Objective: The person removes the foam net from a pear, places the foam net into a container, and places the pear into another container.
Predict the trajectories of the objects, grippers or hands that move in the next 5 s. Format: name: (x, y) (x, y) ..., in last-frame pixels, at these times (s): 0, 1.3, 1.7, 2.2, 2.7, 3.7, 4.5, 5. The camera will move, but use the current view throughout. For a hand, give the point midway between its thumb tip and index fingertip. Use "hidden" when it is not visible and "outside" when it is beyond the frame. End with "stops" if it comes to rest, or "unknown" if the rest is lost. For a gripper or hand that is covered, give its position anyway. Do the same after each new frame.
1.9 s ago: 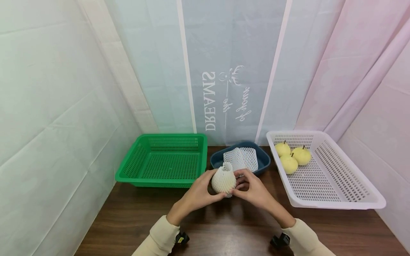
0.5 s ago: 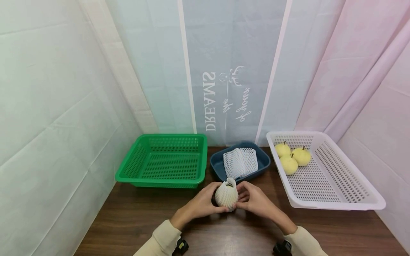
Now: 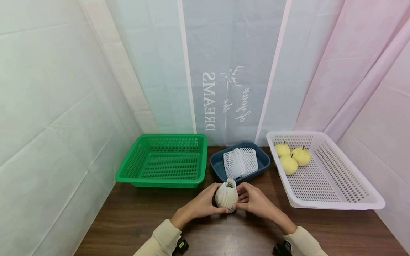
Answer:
white foam net: (227, 196) (226, 198) (226, 198) (225, 199) (225, 200) (223, 203) stops
left hand: (231, 200) (229, 200) (229, 200) (230, 199) (229, 200) (225, 204) stops
right hand: (238, 202) (229, 184) (232, 190) (230, 193) (233, 195) (227, 203) (226, 203) (225, 205)

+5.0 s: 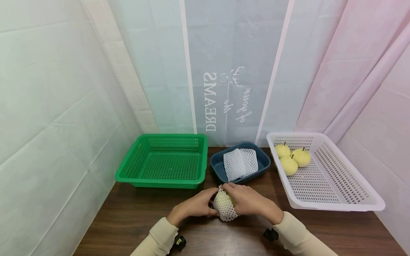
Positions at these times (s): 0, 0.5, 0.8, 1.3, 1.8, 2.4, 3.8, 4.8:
yellow pear: (225, 202) (226, 201) (227, 199) (228, 195) (229, 191) (231, 187) (238, 173) (248, 157)
white foam net: (224, 205) (225, 204) (226, 202) (226, 199) (226, 196) (227, 192) (231, 187) (233, 180)
left hand: (225, 204) (226, 203) (226, 203) (225, 202) (223, 199) (223, 196) (226, 195) (230, 188)
right hand: (225, 205) (226, 204) (228, 201) (231, 195) (231, 193) (234, 186) (240, 173) (248, 157)

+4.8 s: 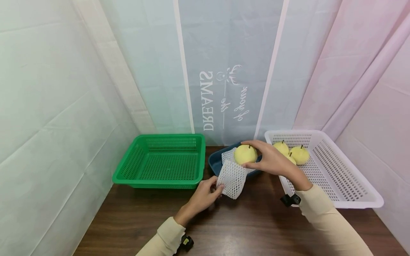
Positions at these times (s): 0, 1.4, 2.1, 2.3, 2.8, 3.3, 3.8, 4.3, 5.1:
yellow pear: (245, 156) (261, 144) (272, 144) (276, 143) (286, 143) (297, 144) (304, 148) (305, 152) (307, 162)
white foam net: (231, 179) (234, 164) (236, 158) (236, 157) (236, 156) (237, 155) (240, 156) stops
left hand: (228, 187) (231, 176) (233, 171) (233, 170) (234, 168) (236, 166) (237, 165) (235, 157) (245, 165)
right hand: (246, 156) (263, 144) (274, 142) (278, 141) (290, 141) (300, 143) (308, 146) (310, 150) (311, 161)

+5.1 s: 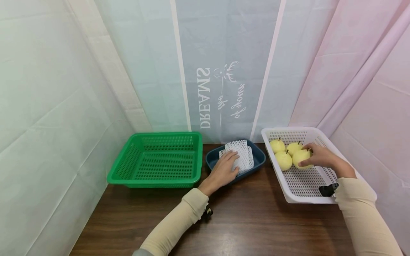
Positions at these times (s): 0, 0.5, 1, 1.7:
left hand: (243, 162) (248, 165) stops

